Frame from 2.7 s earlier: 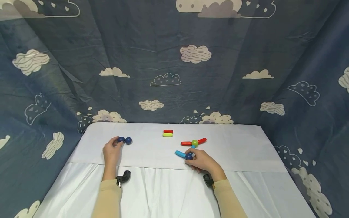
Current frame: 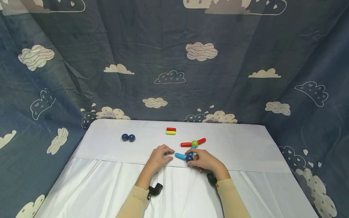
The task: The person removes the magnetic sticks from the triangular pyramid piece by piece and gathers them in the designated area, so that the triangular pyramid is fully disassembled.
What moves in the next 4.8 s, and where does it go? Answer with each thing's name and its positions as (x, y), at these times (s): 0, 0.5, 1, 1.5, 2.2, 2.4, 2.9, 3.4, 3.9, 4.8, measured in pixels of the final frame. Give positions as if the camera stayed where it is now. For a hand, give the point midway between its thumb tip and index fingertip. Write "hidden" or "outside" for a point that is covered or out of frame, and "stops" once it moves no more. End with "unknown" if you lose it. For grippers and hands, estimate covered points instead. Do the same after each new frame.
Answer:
light blue magnetic stick: (181, 156) (181, 157) (179, 158) (179, 159) (179, 159) (180, 158) (177, 155) (172, 147) (169, 139) (170, 136)
red magnetic stick: (186, 145) (186, 145) (184, 146) (187, 146) (190, 144) (192, 144) stops
red magnetic stick: (201, 141) (201, 142) (199, 142) (203, 143) (207, 145) (209, 147) (209, 147) (210, 147) (212, 152) (212, 152)
lime green magnetic ball: (195, 144) (195, 144) (193, 145) (195, 145) (199, 146) (201, 146) stops
left hand: (179, 154) (180, 156) (180, 156) (181, 157) (183, 158) (183, 157) (180, 154) (175, 148) (172, 139) (173, 135)

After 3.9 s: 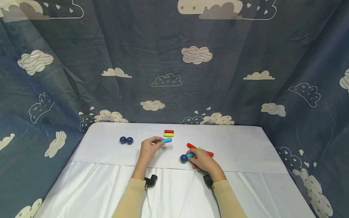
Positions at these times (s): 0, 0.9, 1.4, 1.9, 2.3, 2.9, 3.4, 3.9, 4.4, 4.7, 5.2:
dark blue magnetic ball: (184, 159) (184, 159) (184, 158) (183, 158) (183, 158) (180, 157) (179, 157) (178, 157) (172, 149) (160, 140) (128, 127)
red magnetic stick: (209, 153) (209, 154) (209, 154) (209, 154) (210, 155) (210, 160) stops
left hand: (169, 140) (171, 136) (170, 137) (170, 136) (171, 136) (187, 157) (185, 156) (185, 157) (178, 147) (166, 139) (134, 126)

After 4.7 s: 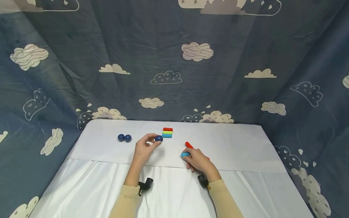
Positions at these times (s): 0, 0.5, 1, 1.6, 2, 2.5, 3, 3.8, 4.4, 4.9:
dark blue magnetic ball: (159, 139) (126, 125) (113, 130) (113, 136) stops
light blue magnetic stick: (185, 154) (185, 154) (185, 155) (185, 155) (186, 155) (186, 155) (185, 155) (185, 155) (179, 159) (173, 164)
red magnetic stick: (189, 145) (189, 145) (189, 146) (189, 146) (189, 146) (189, 146) (189, 146) (188, 146) (181, 149) (173, 154)
red magnetic stick: (208, 158) (208, 158) (208, 159) (208, 158) (207, 158) (208, 158) (208, 158) (207, 157) (199, 157) (191, 157)
left hand: (165, 138) (132, 124) (118, 130) (118, 135) (119, 135) (119, 136) (118, 136) (134, 129) (171, 145) (177, 151)
right hand: (187, 156) (187, 156) (187, 156) (187, 156) (187, 156) (187, 156) (187, 156) (187, 157) (181, 161) (176, 166)

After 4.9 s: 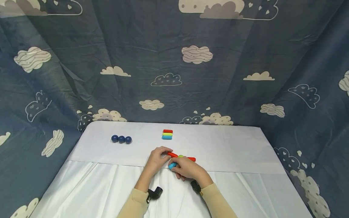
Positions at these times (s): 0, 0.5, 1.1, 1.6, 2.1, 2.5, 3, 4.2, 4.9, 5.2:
light blue magnetic stick: (173, 165) (177, 165) (186, 165) (187, 167) stops
red magnetic stick: (173, 155) (170, 156) (176, 159) (174, 157) (173, 157) (173, 157) (172, 152) (166, 138) (167, 141) (167, 141)
red magnetic stick: (191, 159) (189, 152) (187, 146) (185, 147) (186, 147) stops
left hand: (177, 153) (177, 154) (182, 160) (179, 156) (178, 155) (178, 156) (176, 151) (169, 136) (170, 139) (169, 139)
right hand: (176, 168) (180, 161) (186, 153) (185, 155) stops

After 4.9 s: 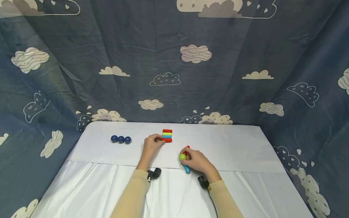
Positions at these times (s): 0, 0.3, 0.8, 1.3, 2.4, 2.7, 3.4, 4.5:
light blue magnetic stick: (187, 168) (187, 168) (187, 168) (186, 166) (189, 157) stops
red magnetic stick: (187, 149) (187, 149) (186, 149) (179, 149) (174, 155) (174, 156) (175, 156) (167, 141)
left hand: (169, 139) (169, 139) (171, 138) (175, 146) (179, 153) (179, 155) (180, 155) (170, 140)

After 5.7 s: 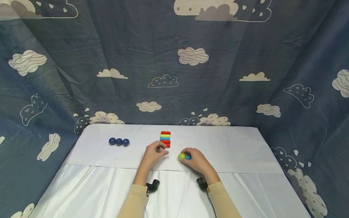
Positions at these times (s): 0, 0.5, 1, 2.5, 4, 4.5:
lime green magnetic ball: (182, 157) (179, 157) (177, 157) (160, 146) (113, 146) (113, 147)
left hand: (172, 149) (184, 157) (183, 157) (166, 146) (118, 145) (119, 145)

